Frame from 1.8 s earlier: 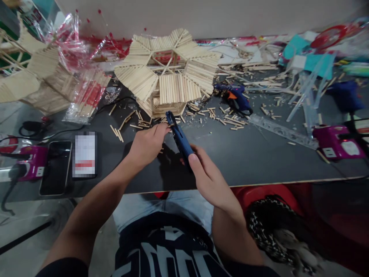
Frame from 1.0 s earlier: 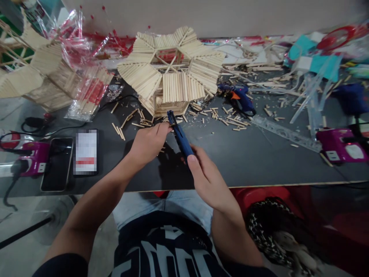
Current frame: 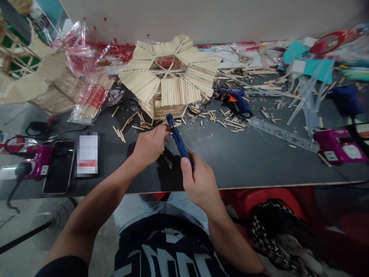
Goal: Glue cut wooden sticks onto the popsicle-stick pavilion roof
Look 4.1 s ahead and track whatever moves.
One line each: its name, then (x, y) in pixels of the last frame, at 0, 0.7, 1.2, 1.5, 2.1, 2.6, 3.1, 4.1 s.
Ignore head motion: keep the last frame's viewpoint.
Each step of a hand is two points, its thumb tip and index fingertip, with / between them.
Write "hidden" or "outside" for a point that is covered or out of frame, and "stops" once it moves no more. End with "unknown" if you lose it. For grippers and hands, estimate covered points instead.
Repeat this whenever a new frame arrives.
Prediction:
blue pipe cutter: (180, 144) (179, 143) (178, 142) (177, 141) (180, 143) (221, 149) (197, 161) (198, 155)
short wooden stick: (170, 129) (169, 128) (167, 128) (166, 127) hidden hidden hidden (202, 59)
left hand: (165, 131)/(165, 133) (165, 130)/(164, 132) (164, 131)/(161, 133) (163, 132)/(161, 133) (142, 123)/(141, 124) (172, 141)/(175, 134) (175, 136)/(180, 125) (198, 69)/(203, 57)
right hand: (182, 159)/(180, 155) (182, 156)/(180, 157) (182, 155)/(179, 159) (180, 155)/(179, 159) (184, 158)/(182, 162) (218, 166)/(223, 155) (200, 173)/(214, 158) (198, 63)/(202, 67)

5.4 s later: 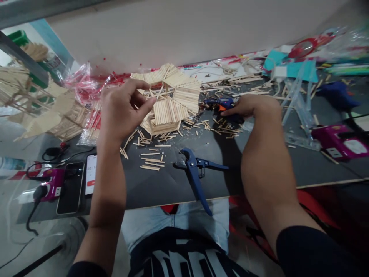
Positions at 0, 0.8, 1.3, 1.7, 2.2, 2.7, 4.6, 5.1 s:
blue glue gun with orange trigger: hidden (248, 55) (231, 65) (216, 74) (213, 77) (214, 77) (231, 64) (239, 67)
left hand: (155, 102)/(149, 91) (162, 106)/(159, 98) (163, 110)/(160, 103) (173, 116)/(170, 109) (179, 119)/(176, 113) (179, 119)/(175, 113) (184, 116)/(180, 111) (191, 115)/(189, 110)

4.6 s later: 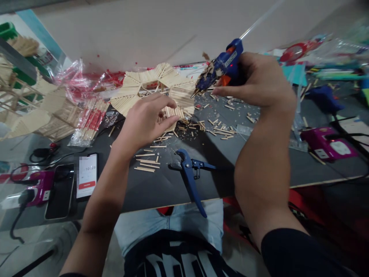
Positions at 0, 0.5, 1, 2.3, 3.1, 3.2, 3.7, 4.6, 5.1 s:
blue glue gun with orange trigger: (225, 66) (233, 70) (233, 70) (232, 72) (231, 72) (231, 72) (230, 73) (229, 80) (223, 101)
left hand: (179, 117)/(175, 112) (186, 116)/(184, 111) (189, 117)/(182, 113) (186, 117)/(183, 115) (193, 118)/(184, 114) (193, 119)/(184, 113) (192, 117)/(183, 115) (177, 120)/(176, 113) (142, 125)/(145, 129)
right hand: (211, 95)/(227, 79) (221, 95)/(238, 84) (223, 95)/(240, 83) (220, 96)/(240, 85) (221, 98)/(243, 85) (221, 98)/(242, 85) (216, 97)/(242, 85) (220, 102)/(242, 92) (215, 115)/(228, 112)

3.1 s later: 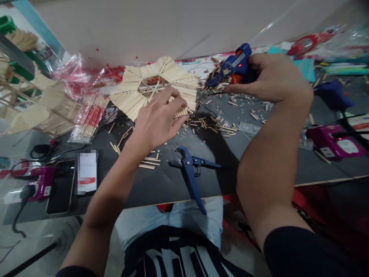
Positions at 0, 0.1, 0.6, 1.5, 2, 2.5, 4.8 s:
blue glue gun with orange trigger: (235, 66) (235, 66) (234, 67) (232, 75) (225, 96) (220, 99) (226, 115)
left hand: (195, 114)/(185, 110) (194, 115)/(186, 109) (193, 113)/(184, 111) (177, 116)/(177, 109) (141, 121)/(144, 125) (129, 136)/(127, 144) (129, 147)/(129, 143)
right hand: (224, 93)/(248, 80) (224, 94)/(247, 80) (219, 92)/(246, 80) (223, 97)/(246, 87) (217, 111)/(231, 109) (212, 112)/(224, 110) unknown

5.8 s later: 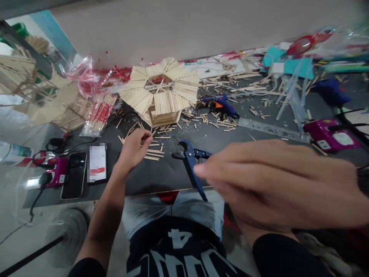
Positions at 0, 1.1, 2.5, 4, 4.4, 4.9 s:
short wooden stick: (152, 135) (193, 107) (192, 110) stops
left hand: (151, 139)/(151, 139) (201, 107)/(197, 117) (191, 110)/(197, 112) stops
right hand: (191, 180)/(175, 182) (190, 105)/(191, 109) (191, 103)/(190, 105) (194, 101)/(191, 105) stops

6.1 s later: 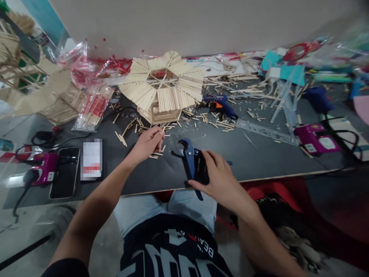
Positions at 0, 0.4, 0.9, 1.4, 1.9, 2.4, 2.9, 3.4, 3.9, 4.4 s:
blue pipe cutter: (192, 159) (191, 158) (189, 161) (189, 161) (189, 161) (189, 161) (189, 161) (189, 161) (192, 160) (196, 152)
short wooden stick: (162, 130) (166, 133) (164, 134) (166, 135) (167, 134) (166, 134) (168, 131) stops
left hand: (163, 134)/(163, 140) (165, 137)/(164, 143) (163, 138)/(161, 145) (165, 138)/(161, 144) (166, 136)/(163, 144) (164, 134)/(163, 143) (163, 135)/(167, 133) stops
right hand: (191, 177)/(199, 149) (190, 160)/(191, 147) (165, 134)/(167, 135) (168, 133)/(169, 136) (168, 135)/(169, 136) (167, 133)/(169, 135) (171, 130)/(174, 131) (192, 141)/(191, 132) (185, 177)/(207, 150) (200, 164)/(205, 153)

